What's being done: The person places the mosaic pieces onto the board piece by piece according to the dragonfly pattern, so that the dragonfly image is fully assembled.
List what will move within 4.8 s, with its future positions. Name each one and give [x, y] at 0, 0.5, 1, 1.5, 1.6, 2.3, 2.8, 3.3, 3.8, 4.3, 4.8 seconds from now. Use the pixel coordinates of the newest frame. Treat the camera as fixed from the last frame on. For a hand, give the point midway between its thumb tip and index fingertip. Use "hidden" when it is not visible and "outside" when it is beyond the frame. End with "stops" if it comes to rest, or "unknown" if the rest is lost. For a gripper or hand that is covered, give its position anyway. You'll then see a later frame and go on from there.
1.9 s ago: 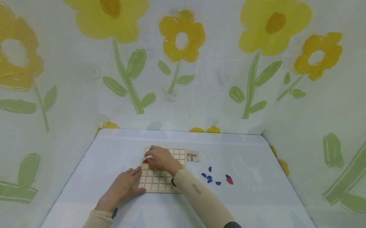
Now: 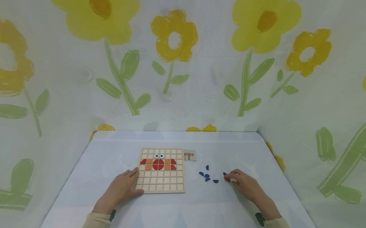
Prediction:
red quarter-circle mosaic piece: [227, 179] [227, 179] [225, 181] [223, 182] [222, 182] [223, 183] [214, 177] [191, 173] [161, 167] [145, 163] [142, 165]
right hand: [229, 182] [227, 181] [223, 183] [222, 185] [223, 185] [222, 186] [213, 180] [190, 176] [160, 169] [144, 164] [140, 166]

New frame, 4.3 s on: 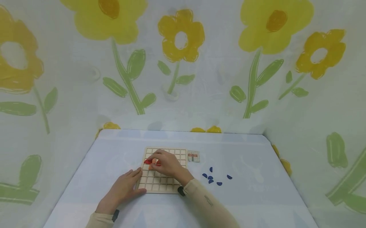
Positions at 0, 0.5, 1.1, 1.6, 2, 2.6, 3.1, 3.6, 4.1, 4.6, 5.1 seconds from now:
right hand: [148, 163] [144, 166] [144, 169] [143, 169] [143, 169] [153, 162] [178, 154] [209, 159] [214, 168] [211, 171] [210, 172]

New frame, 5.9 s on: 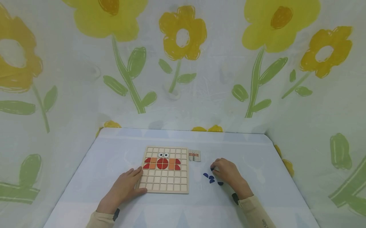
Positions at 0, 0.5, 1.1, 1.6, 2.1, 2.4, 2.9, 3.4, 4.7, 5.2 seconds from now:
blue semicircle mosaic piece: [212, 169] [210, 166] [190, 164] [170, 167] [160, 171] stops
right hand: [212, 172] [209, 169] [188, 166] [168, 169] [157, 174] [157, 174] [157, 175] [158, 175] [199, 169] [204, 177]

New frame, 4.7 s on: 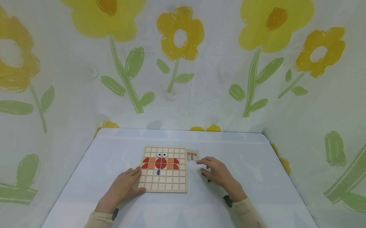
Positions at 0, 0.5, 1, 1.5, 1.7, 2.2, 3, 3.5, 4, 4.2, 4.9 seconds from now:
blue semicircle mosaic piece: [203, 174] [204, 174] [202, 173] [202, 174] [202, 174] [198, 173] [181, 171] [168, 170] [162, 170] stops
right hand: [197, 168] [203, 176] [200, 176] [200, 178] [200, 177] [196, 175] [178, 173] [166, 172] [159, 174] stops

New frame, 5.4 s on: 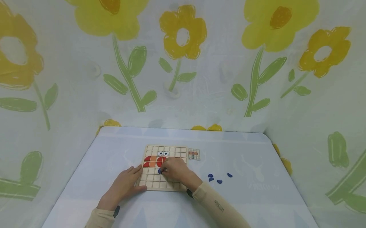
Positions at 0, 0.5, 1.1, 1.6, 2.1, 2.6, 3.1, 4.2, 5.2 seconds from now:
blue semicircle mosaic piece: [210, 175] [210, 175] [210, 175] [210, 174] [209, 174] [208, 173] [192, 169] [158, 178] [159, 178]
right hand: [160, 173] [176, 165] [205, 168] [207, 176] [206, 177] [206, 177] [190, 171] [154, 181] [156, 180]

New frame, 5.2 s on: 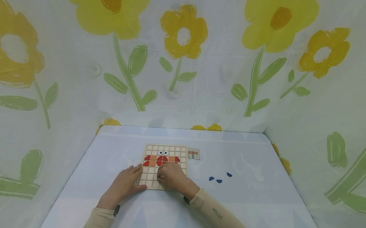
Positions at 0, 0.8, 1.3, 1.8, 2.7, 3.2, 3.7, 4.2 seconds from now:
blue semicircle mosaic piece: [219, 181] [219, 181] [219, 181] [219, 181] [219, 180] [219, 179] [212, 170] [190, 172]
right hand: [155, 179] [168, 175] [200, 174] [219, 181] [217, 184] [217, 181] [209, 173] [188, 173]

